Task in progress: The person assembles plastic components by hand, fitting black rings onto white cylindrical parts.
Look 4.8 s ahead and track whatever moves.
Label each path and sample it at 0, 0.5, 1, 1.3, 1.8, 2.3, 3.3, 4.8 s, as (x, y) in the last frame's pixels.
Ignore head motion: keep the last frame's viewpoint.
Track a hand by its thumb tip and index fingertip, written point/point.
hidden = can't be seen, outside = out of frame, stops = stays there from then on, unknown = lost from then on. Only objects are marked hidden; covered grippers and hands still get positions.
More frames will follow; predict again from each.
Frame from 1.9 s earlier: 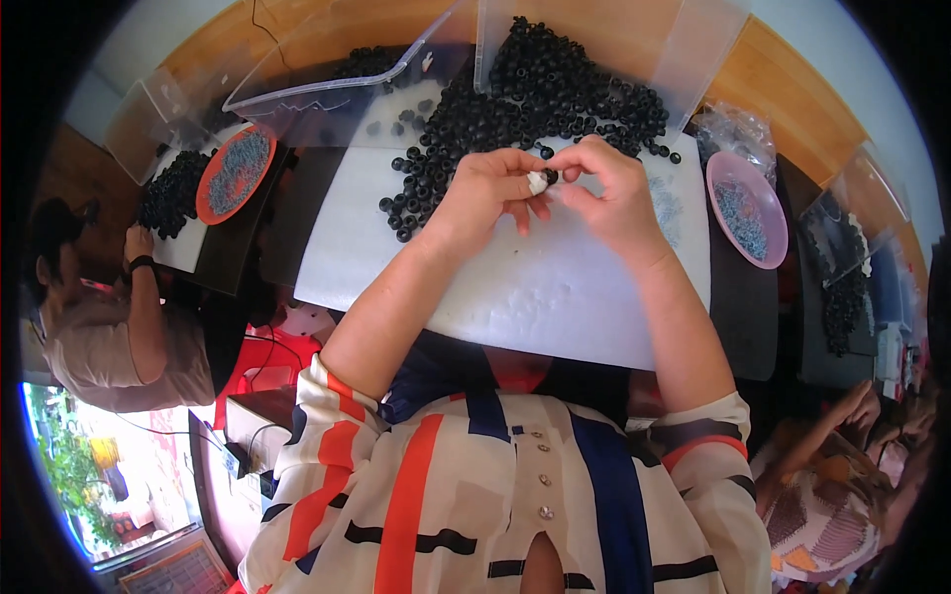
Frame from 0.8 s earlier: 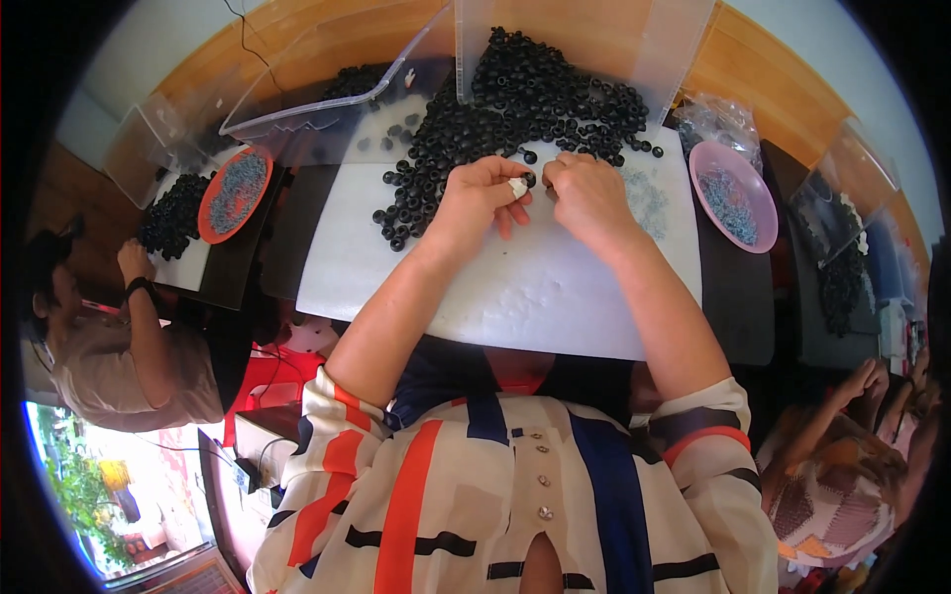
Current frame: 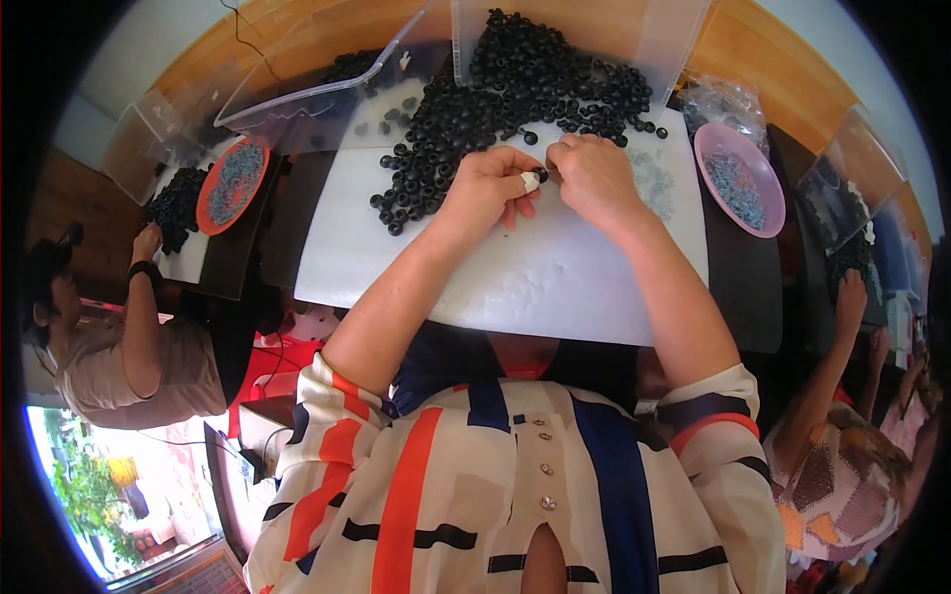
left hand: (534, 179)/(540, 174) (530, 174)/(536, 170) (526, 173)/(532, 168) (525, 170)/(531, 165) (530, 176)/(531, 170) (533, 180)/(535, 174) (530, 178)/(534, 171) (536, 176)/(543, 194)
right hand: (564, 173)/(557, 170) (542, 152)/(546, 155) (536, 157)/(545, 161) (544, 160)/(555, 160) (548, 165)/(553, 163) (549, 167)/(559, 168) (546, 185)/(556, 171) (542, 179)/(559, 172)

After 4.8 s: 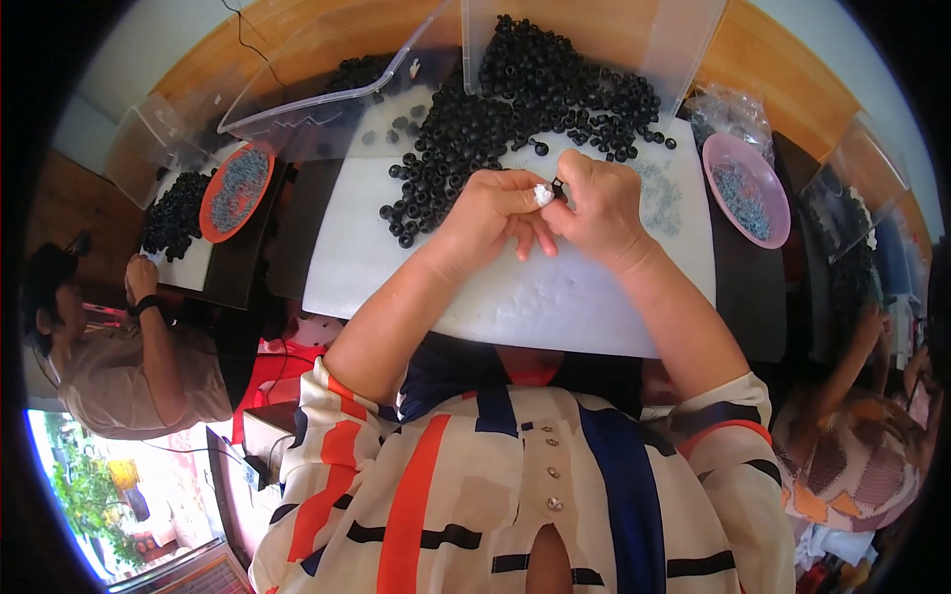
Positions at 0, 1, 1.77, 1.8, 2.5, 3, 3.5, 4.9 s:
left hand: (548, 189)/(555, 207) (545, 192)/(549, 205) (536, 180)/(543, 176) (533, 183)/(540, 174) (545, 200)/(551, 201) (537, 197)/(544, 198) stops
right hand: (553, 192)/(571, 185) (541, 199)/(563, 196) (558, 202)/(578, 181) (559, 206)/(579, 183) (560, 224)/(573, 204) (555, 217)/(568, 200) (554, 206)/(565, 196) (566, 195)/(559, 194)

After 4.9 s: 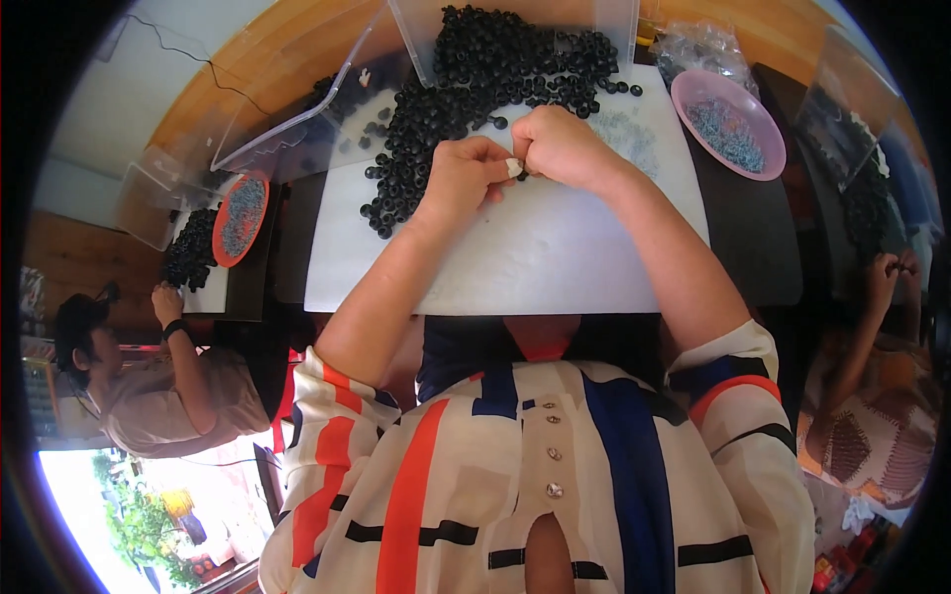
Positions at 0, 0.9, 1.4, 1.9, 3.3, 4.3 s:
left hand: (514, 165)/(513, 168) (511, 163)/(512, 167) (518, 170)/(516, 175) (505, 177)/(518, 170) (336, 57)/(339, 37) (591, 221)/(589, 215)
right hand: (533, 161)/(527, 161) (531, 157)/(528, 159) (536, 162)/(533, 164) (540, 163)/(533, 165) (532, 121)/(534, 116) (634, 25)/(647, 12)

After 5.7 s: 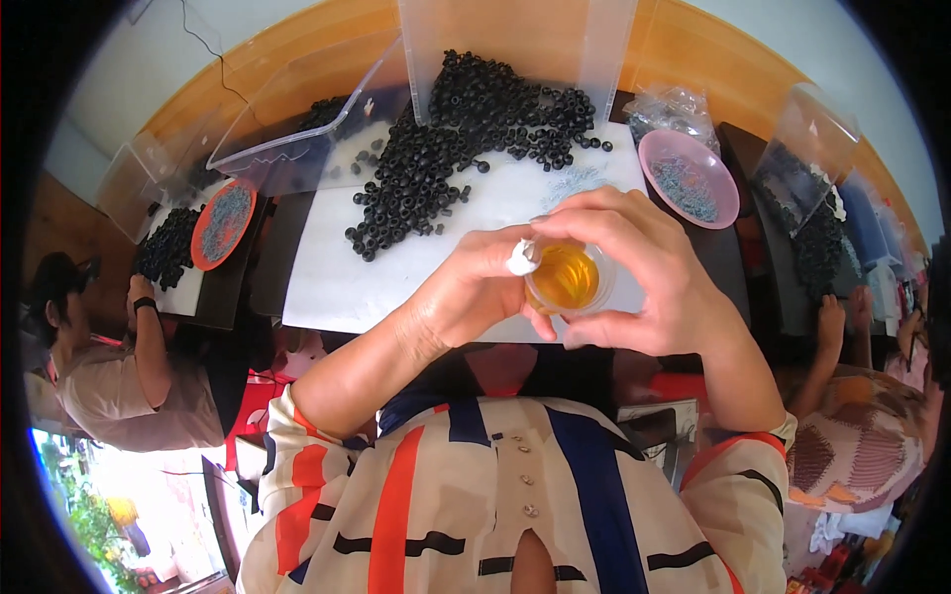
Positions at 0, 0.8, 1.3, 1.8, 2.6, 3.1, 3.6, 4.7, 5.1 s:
clear plastic cup of yellow drink: (568, 278) (605, 508) (617, 539) (612, 498) (600, 529) (632, 417) (661, 168) (646, 118) hidden
left hand: (528, 245)/(577, 247) outside/(643, 462) outside/(680, 501) (391, 580)/(640, 435) outside/(687, 478) (589, 336)/(643, 351) (594, 181)/(607, 214) (592, 278)/(598, 260) (596, 280)/(604, 260)
right hand: (578, 309)/(560, 230) (609, 262)/(611, 248) (612, 268)/(615, 253) (612, 264)/(615, 249) (612, 268)/(615, 253) (683, 336)/(708, 270) (682, 200)/(684, 184) (638, 84)/(645, 77) (534, 156)/(532, 146)

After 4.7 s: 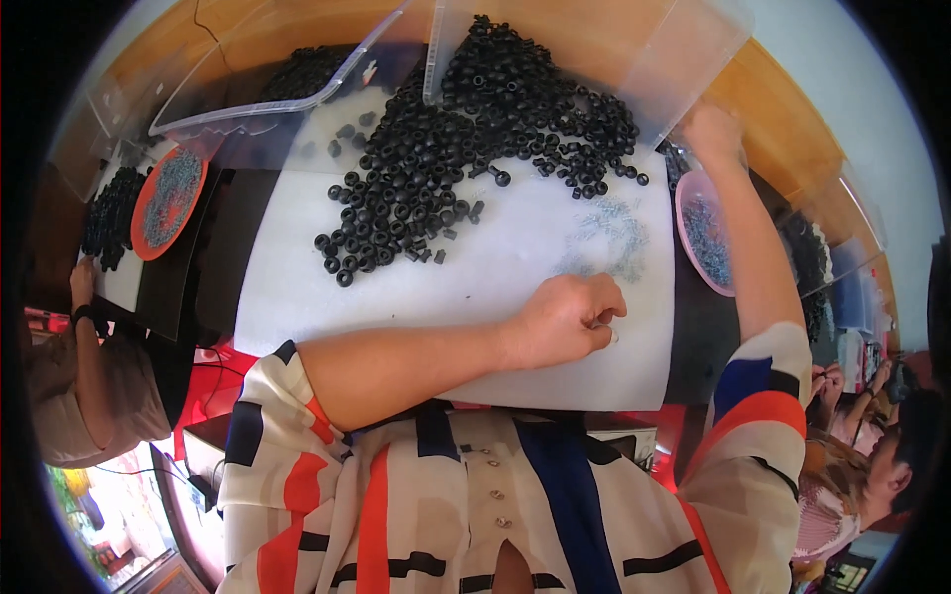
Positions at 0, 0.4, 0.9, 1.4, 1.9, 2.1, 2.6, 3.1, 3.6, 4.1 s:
black plastic ring: hidden hidden (519, 172) (509, 241) (507, 255) (505, 257) (498, 256) (505, 256) (515, 260) (519, 274)
left hand: (602, 334)/(613, 315) (604, 333)/(616, 312) (515, 339)/(525, 320) (480, 242)/(491, 229) (494, 249)/(500, 255) (496, 253)/(503, 259) (484, 248)/(500, 255) (494, 257)/(505, 256) (506, 271)/(518, 261) (513, 281)/(518, 275)
right hand: (681, 110)/(689, 104) (565, 177)/(567, 165) (521, 191)/(528, 171) (515, 256)/(528, 237) (505, 270)/(518, 253) (507, 271)/(517, 257) (501, 272)/(514, 260) (512, 270)/(516, 258) (581, 209)/(575, 200) (535, 181)/(534, 173)

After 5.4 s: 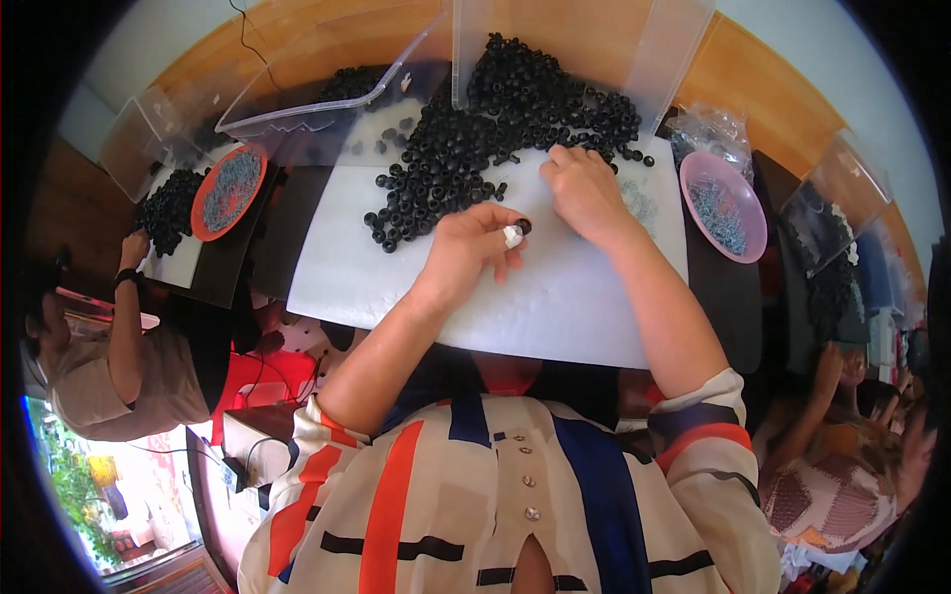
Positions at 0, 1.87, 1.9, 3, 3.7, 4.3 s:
left hand: (517, 231)/(522, 228) (503, 219)/(513, 216) (503, 218)/(513, 216) (523, 238)/(529, 238) (512, 228)/(521, 227) (507, 224)/(515, 219)
right hand: (559, 182)/(553, 179) (515, 206)/(516, 201) (513, 205)/(514, 200) (540, 166)/(546, 164) (552, 187)/(555, 183) (538, 195)/(535, 185)

